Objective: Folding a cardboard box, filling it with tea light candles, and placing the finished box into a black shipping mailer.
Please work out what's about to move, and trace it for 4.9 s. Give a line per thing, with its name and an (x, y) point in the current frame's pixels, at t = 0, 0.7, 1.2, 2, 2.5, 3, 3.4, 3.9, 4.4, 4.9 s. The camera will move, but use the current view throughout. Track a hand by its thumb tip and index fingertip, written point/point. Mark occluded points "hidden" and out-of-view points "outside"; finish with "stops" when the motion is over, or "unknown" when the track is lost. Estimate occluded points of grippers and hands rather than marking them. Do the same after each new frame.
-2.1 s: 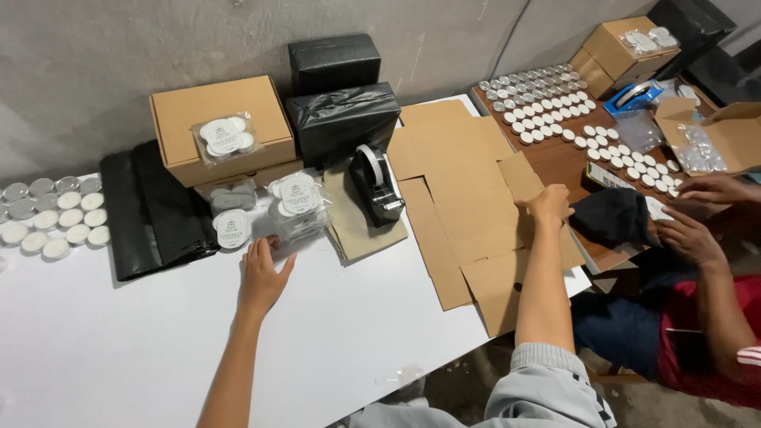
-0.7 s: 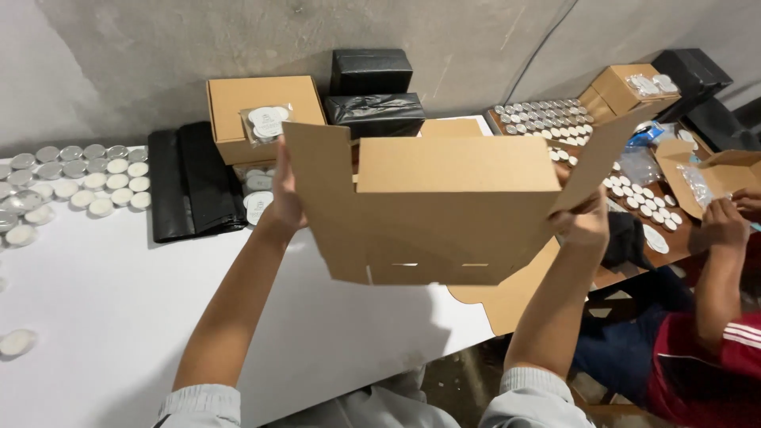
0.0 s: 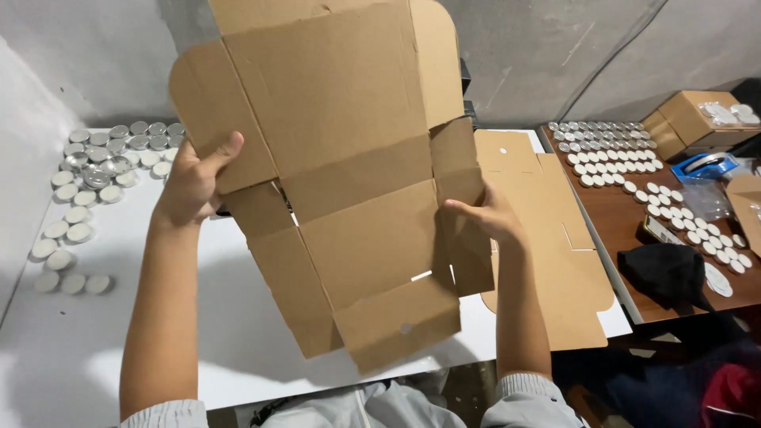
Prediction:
brown folding cardboard box: (357, 196) (302, 208) (303, 205) (284, 217) (289, 215) (298, 214) (298, 213) (302, 214) (297, 216) (286, 215)
left hand: (246, 128)/(239, 113) (217, 148)/(199, 145) (228, 140)/(211, 132) (213, 147)/(191, 140) (236, 161)/(208, 181) (203, 182)/(210, 198) (214, 181)/(235, 182) (237, 187)/(237, 189) (254, 200)/(257, 195) (229, 188)/(232, 199)
right hand: (443, 204)/(450, 175) (374, 242)/(379, 207) (372, 236)/(383, 198) (357, 229)/(362, 192) (364, 224)/(357, 190) (366, 207)/(364, 181) (366, 189)/(357, 171) (360, 198)/(364, 178) (344, 190)/(350, 178) (353, 244)/(353, 197)

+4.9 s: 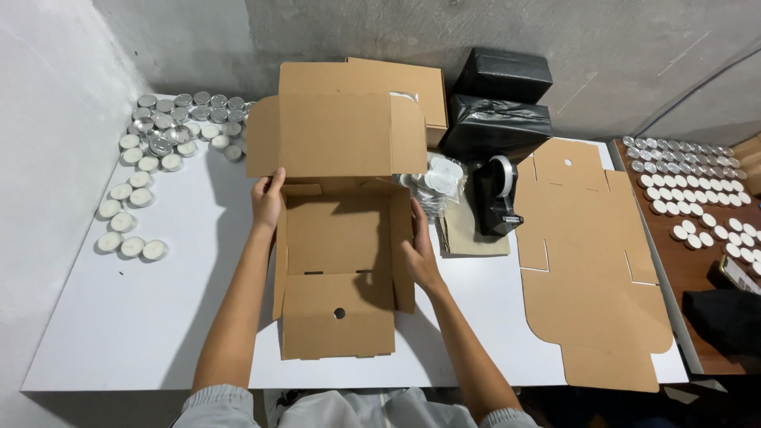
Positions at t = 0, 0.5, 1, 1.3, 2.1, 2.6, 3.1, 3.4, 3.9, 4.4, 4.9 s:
brown folding cardboard box: (337, 204) (342, 213) (346, 214) (345, 219) (340, 222) (342, 215) (343, 217) (346, 214) (353, 218) (346, 215) (348, 215)
left hand: (282, 168)/(282, 179) (268, 177)/(278, 190) (288, 281)/(305, 244) (283, 308)/(292, 293) (265, 296)/(266, 280) (268, 295)/(273, 290) (269, 302)/(266, 301) (304, 282)/(298, 261) (313, 285)/(291, 285) (310, 288)/(295, 286) (282, 298)/(288, 293)
right hand: (404, 247)/(411, 197) (410, 300)/(396, 272) (408, 299)/(409, 286) (415, 302)/(414, 290) (412, 296)/(391, 295) (395, 306)/(388, 278) (404, 304)/(390, 280) (404, 320)/(392, 272) (420, 331)/(400, 309) (405, 308)/(404, 298) (412, 311)/(411, 301)

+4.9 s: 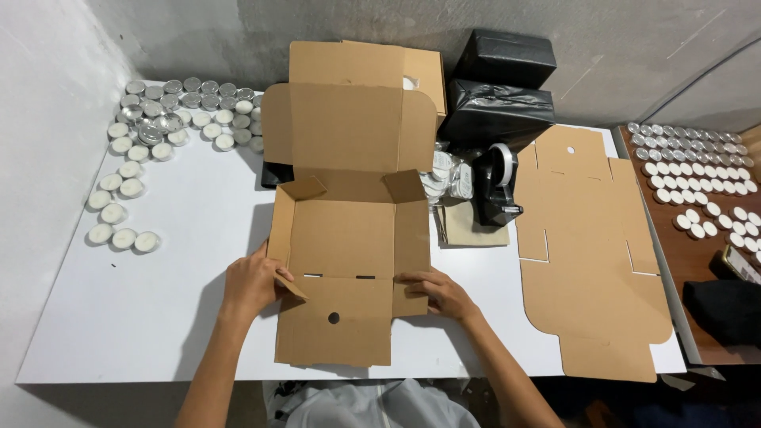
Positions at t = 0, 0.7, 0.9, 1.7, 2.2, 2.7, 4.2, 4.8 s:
brown folding cardboard box: (345, 206) (345, 201) (346, 200) (344, 195) (342, 198) (342, 196) (343, 189) (345, 197)
left hand: (279, 291)/(285, 286) (296, 282)/(296, 264) (277, 277)/(290, 224) (304, 268)/(299, 235) (277, 281)/(311, 277) (291, 293)/(307, 277) (333, 266)/(320, 266) (311, 247)/(282, 213)
right hand: (410, 303)/(409, 293) (396, 282)/(404, 254) (392, 277)/(406, 249) (386, 262)/(412, 235) (406, 295)/(398, 262) (405, 291)/(398, 250) (374, 264)/(381, 257) (393, 248)/(393, 240)

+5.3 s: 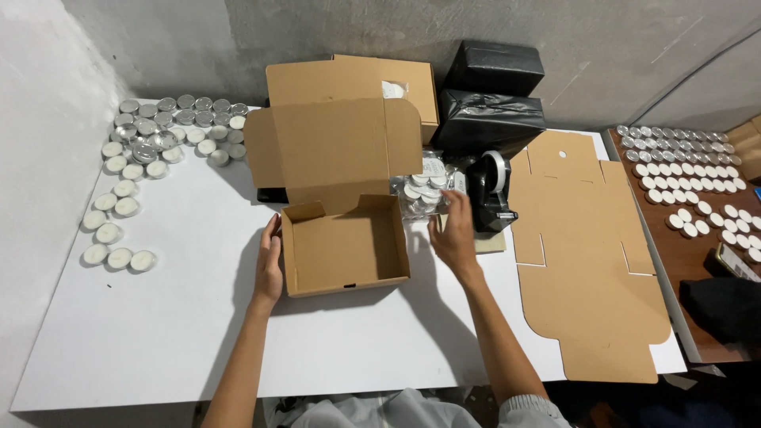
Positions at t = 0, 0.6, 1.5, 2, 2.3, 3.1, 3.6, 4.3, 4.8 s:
clear bag of tea lights: (455, 184) (457, 184) (331, 247) (305, 259) stops
clear bag of tea lights: (426, 182) (426, 182) (426, 182) (426, 182) (432, 174) (435, 191) (356, 246) stops
left hand: (277, 235)/(276, 212) (295, 264)/(283, 217) (298, 254)/(288, 221) (281, 259)/(274, 226) (272, 263)/(269, 218) (276, 253)/(273, 219) stops
right hand: (433, 217)/(440, 190) (456, 212)/(465, 176) (357, 269)/(351, 240) (357, 255)/(345, 237) (430, 192)/(439, 155) (432, 208)/(442, 164) (357, 265)/(352, 246) (419, 206)/(436, 166) (425, 204)/(436, 160)

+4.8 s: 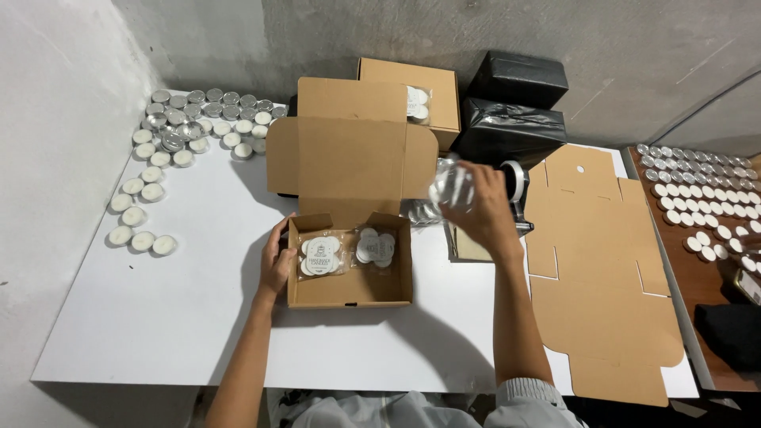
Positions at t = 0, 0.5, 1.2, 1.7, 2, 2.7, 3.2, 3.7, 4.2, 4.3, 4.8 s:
clear bag of tea lights: (452, 187) (319, 248) (321, 245) (329, 247) (330, 243) (324, 244) (322, 245) (325, 248) (328, 248) stops
left hand: (294, 249)/(293, 214) (295, 246)/(295, 212) (297, 248)/(296, 214) (296, 248)/(295, 214) (295, 246)/(295, 212) (296, 246)/(295, 213) (294, 247)/(311, 235) (320, 272)/(321, 238) (325, 276)/(328, 231) stops
right hand: (444, 208)/(458, 166) (326, 274)/(313, 247) (328, 280)/(325, 234) (346, 278)/(339, 224) (337, 261)/(348, 214) (343, 256)/(341, 226) (369, 264)/(369, 238) (367, 270)/(373, 245) (380, 272)/(369, 234) (381, 270)/(367, 235) (400, 229)/(399, 223)

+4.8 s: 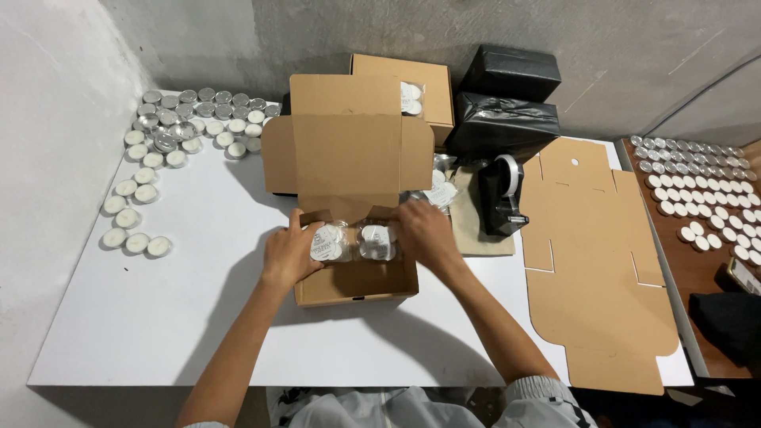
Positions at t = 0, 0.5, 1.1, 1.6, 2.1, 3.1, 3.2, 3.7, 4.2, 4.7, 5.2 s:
clear bag of tea lights: (441, 190) (444, 186) (442, 188) (464, 187) (358, 224) (327, 239) stops
clear bag of tea lights: hidden hidden hidden hidden (437, 198) (440, 197) (444, 198) (375, 241) stops
left hand: (319, 270)/(320, 227) (326, 270)/(319, 227) (329, 267)/(316, 226) (322, 239)/(303, 221) (346, 224)/(339, 211) (326, 250)/(318, 223) (327, 248)/(322, 226) (335, 261)/(318, 227) (334, 262)/(316, 225) (326, 263)/(318, 227) (326, 261)/(319, 228)
right hand: (397, 224)/(396, 219) (427, 200)/(452, 181) (427, 210)/(452, 173) (456, 200)/(491, 172) (344, 248)/(371, 196) (423, 208)/(454, 186) (430, 207)/(462, 189) (368, 255)/(387, 235) (401, 225)/(412, 203) (406, 202)/(446, 193) (417, 209)/(453, 200)

